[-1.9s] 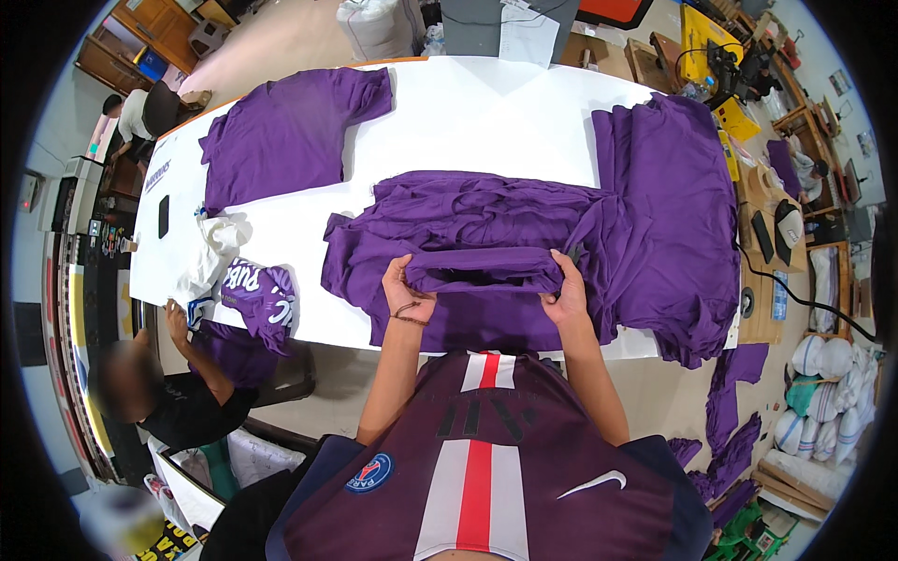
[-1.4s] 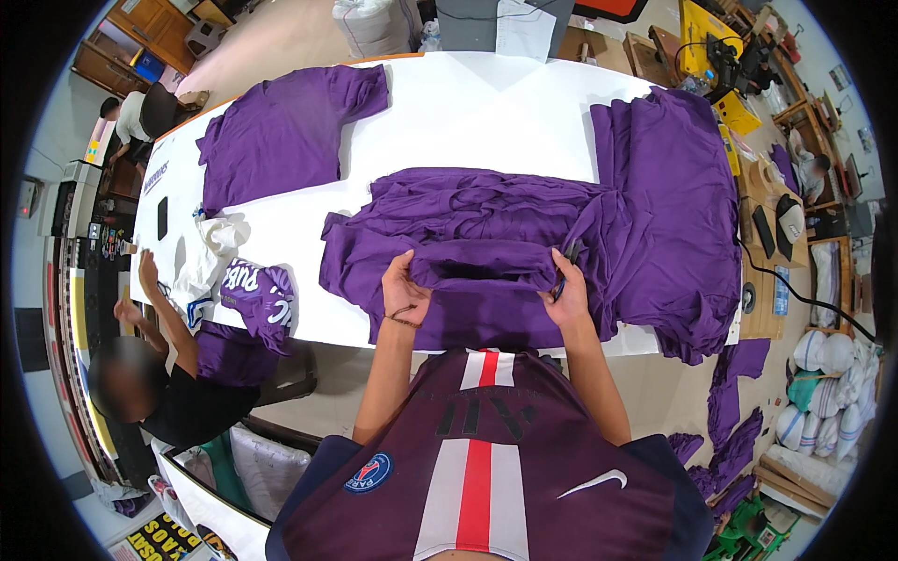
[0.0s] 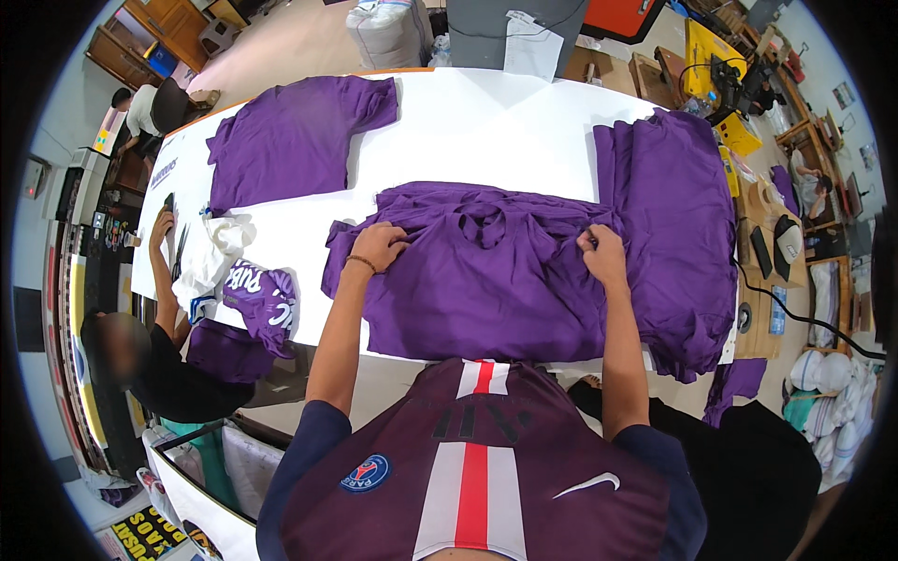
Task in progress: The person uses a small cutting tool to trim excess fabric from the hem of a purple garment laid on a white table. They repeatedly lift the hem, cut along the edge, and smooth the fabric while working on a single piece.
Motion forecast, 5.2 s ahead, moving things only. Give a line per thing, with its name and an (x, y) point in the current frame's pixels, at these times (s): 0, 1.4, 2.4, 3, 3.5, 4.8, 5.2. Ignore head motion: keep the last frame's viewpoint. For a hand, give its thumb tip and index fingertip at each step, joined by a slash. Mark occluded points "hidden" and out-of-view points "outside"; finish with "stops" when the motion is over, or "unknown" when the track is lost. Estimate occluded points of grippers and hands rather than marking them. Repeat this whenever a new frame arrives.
purple T-shirt: (484, 288) (486, 309) (485, 281) stops
small black thread snips: (589, 241) hidden (555, 225) (572, 226) (583, 245) (570, 254) (570, 254)
left hand: (404, 241)/(403, 232) (422, 347)/(429, 336) (428, 213)/(418, 213) (423, 207)/(417, 207) (411, 215)/(410, 212) (436, 222)/(438, 216) (411, 225)/(414, 229)
right hand: (586, 238)/(587, 235) (546, 328)/(547, 318) (550, 222)/(554, 215) (565, 221)/(569, 221) (569, 241)/(573, 243) (561, 250)/(568, 250) (561, 250)/(568, 248)

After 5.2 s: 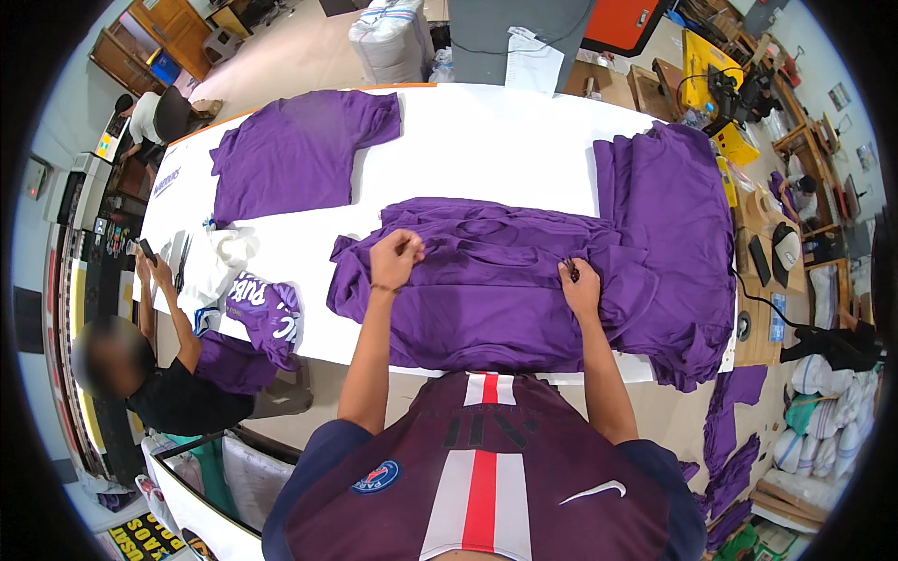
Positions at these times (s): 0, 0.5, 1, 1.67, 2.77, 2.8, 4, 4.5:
small black thread snips: (571, 269) (575, 269) (545, 269) (547, 268) (516, 271) (515, 271) (550, 272) (553, 314)
left hand: (416, 241)/(418, 244) (325, 357)/(321, 336) (515, 258)/(517, 249) (510, 249)/(506, 250) (505, 255)/(504, 259) (503, 255)/(503, 260) (507, 284)/(512, 269) (509, 300)/(514, 291)
right hand: (562, 266)/(569, 263) (564, 265)/(569, 264) (536, 266)/(538, 255) (535, 264)/(531, 265) (516, 269)/(525, 271) (516, 269)/(525, 271) (543, 269)/(545, 268) (542, 314)/(544, 312)

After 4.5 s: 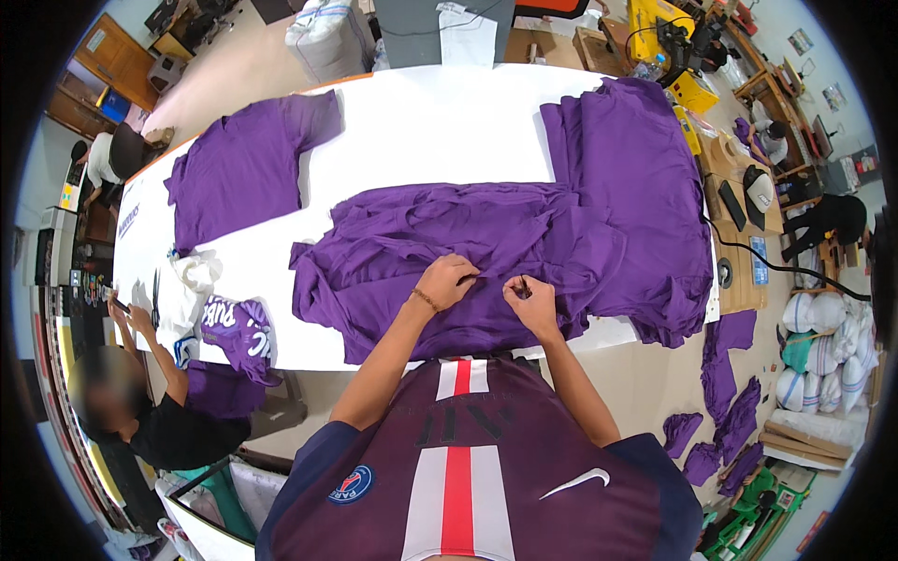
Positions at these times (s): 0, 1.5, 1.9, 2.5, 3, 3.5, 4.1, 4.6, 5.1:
small black thread snips: (522, 288) (514, 288) (500, 292) (506, 293) (507, 292) (505, 291) (499, 290) (505, 292) (505, 281)
left hand: (473, 280)/(478, 270) (480, 280)/(480, 279) (478, 281)/(479, 279) (485, 289)/(486, 278) (489, 285)/(485, 284) (480, 280)/(478, 276) (478, 275)/(476, 274) (325, 374)/(322, 373) (402, 307)/(393, 293)
right hand: (510, 289)/(512, 287) (508, 293)/(513, 280) (500, 301)/(508, 288) (502, 300)/(511, 289) (505, 298)/(514, 292) (502, 299)/(513, 290) (497, 298)/(504, 286) (495, 298)/(497, 280) (492, 282)/(498, 276)

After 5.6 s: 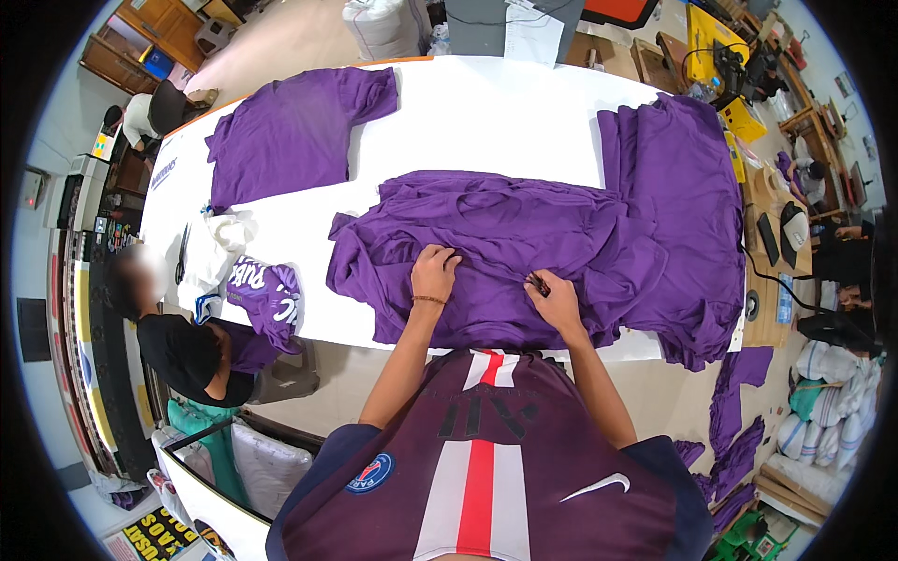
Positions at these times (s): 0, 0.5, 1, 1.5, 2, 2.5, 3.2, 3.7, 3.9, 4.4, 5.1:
small black thread snips: (539, 285) (540, 284) (479, 276) (447, 271) (537, 288) (540, 275) (565, 245) (559, 256) (570, 245) (570, 242) (565, 258)
left hand: (457, 258)/(449, 249) (445, 272)/(443, 271) (433, 275)/(432, 276) (434, 277)/(431, 279) (340, 354)/(336, 349) (428, 292)/(423, 272) (448, 238)/(442, 232) (424, 226)/(426, 229) (420, 236)/(421, 236) (425, 244)/(424, 244) (459, 257)/(460, 248)
right hand: (528, 286)/(533, 278) (528, 286)/(534, 278) (475, 281)/(484, 273) (454, 282)/(465, 275) (519, 290)/(533, 280) (530, 272)/(539, 269) (550, 239)/(549, 245) (554, 253)/(560, 257) (559, 240)/(562, 247) (563, 226)/(564, 234) (556, 246)/(561, 256)

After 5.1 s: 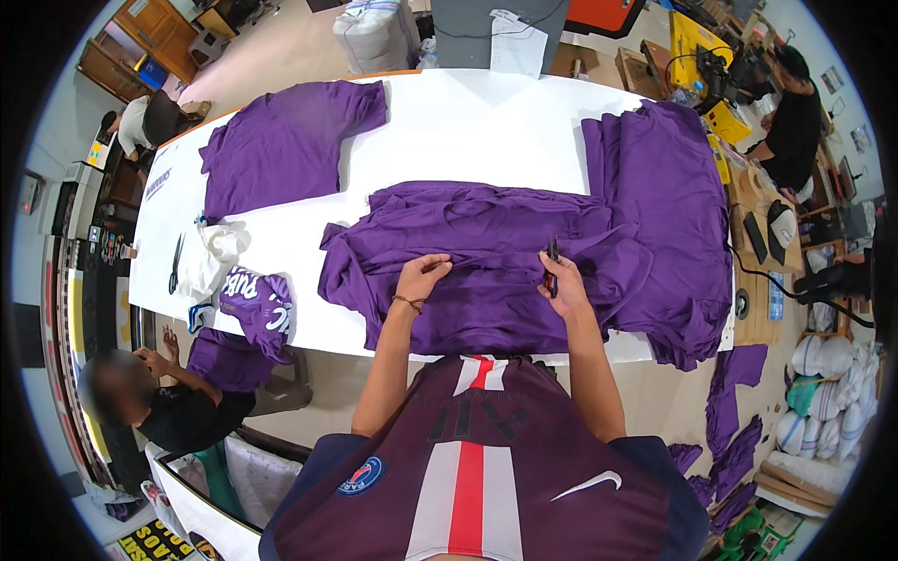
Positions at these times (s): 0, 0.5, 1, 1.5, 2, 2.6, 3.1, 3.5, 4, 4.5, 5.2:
small black thread snips: (551, 264) (562, 259) (566, 264) (561, 264) (563, 263) (552, 264) (555, 257) (550, 262) (546, 269) (555, 279) (518, 300)
left hand: (448, 266)/(449, 258) (412, 248)/(417, 237) (413, 249)/(412, 239) (412, 247)/(414, 240) (432, 271)/(429, 254) (414, 253)/(413, 255) (411, 249)/(413, 250) (490, 268)/(488, 258) (512, 282)/(508, 279) (503, 291)/(502, 287) (504, 291)/(502, 287)
right hand: (543, 252)/(547, 262) (546, 259)/(542, 255) (548, 268)/(548, 249) (550, 264)/(547, 248) (555, 259)/(548, 245) (526, 284)/(533, 261) (530, 272)/(535, 257) (528, 275)/(530, 260) (526, 280)/(525, 269) (541, 272)/(533, 276) (522, 284)/(515, 311)

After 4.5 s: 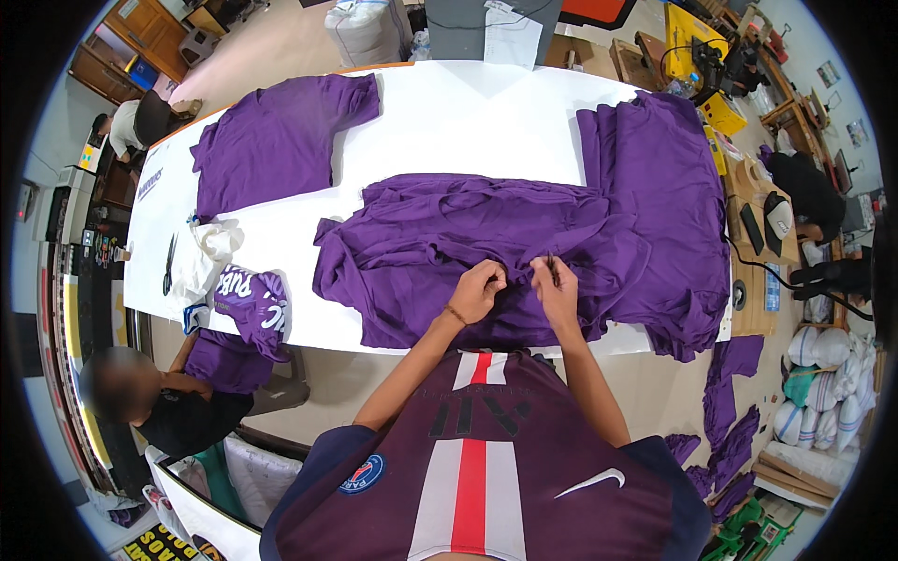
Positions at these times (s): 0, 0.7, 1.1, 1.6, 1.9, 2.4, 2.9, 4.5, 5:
small black thread snips: (553, 271) (515, 292) (549, 268) (539, 251) (543, 253) (539, 267) (534, 273) stops
left hand: (500, 283)/(498, 279) (501, 284)/(499, 279) (420, 311)/(417, 310) (343, 360)/(342, 353) (434, 284)/(434, 271) (466, 252)/(465, 247) (468, 248)/(463, 247) (461, 251)/(459, 245) (447, 233)/(447, 236)
right hand: (538, 264)/(530, 268) (519, 276)/(512, 303) (523, 271)/(528, 270) (516, 256)/(524, 260) (520, 254)/(528, 260) (521, 269)/(531, 274) (519, 273)/(531, 275) stops

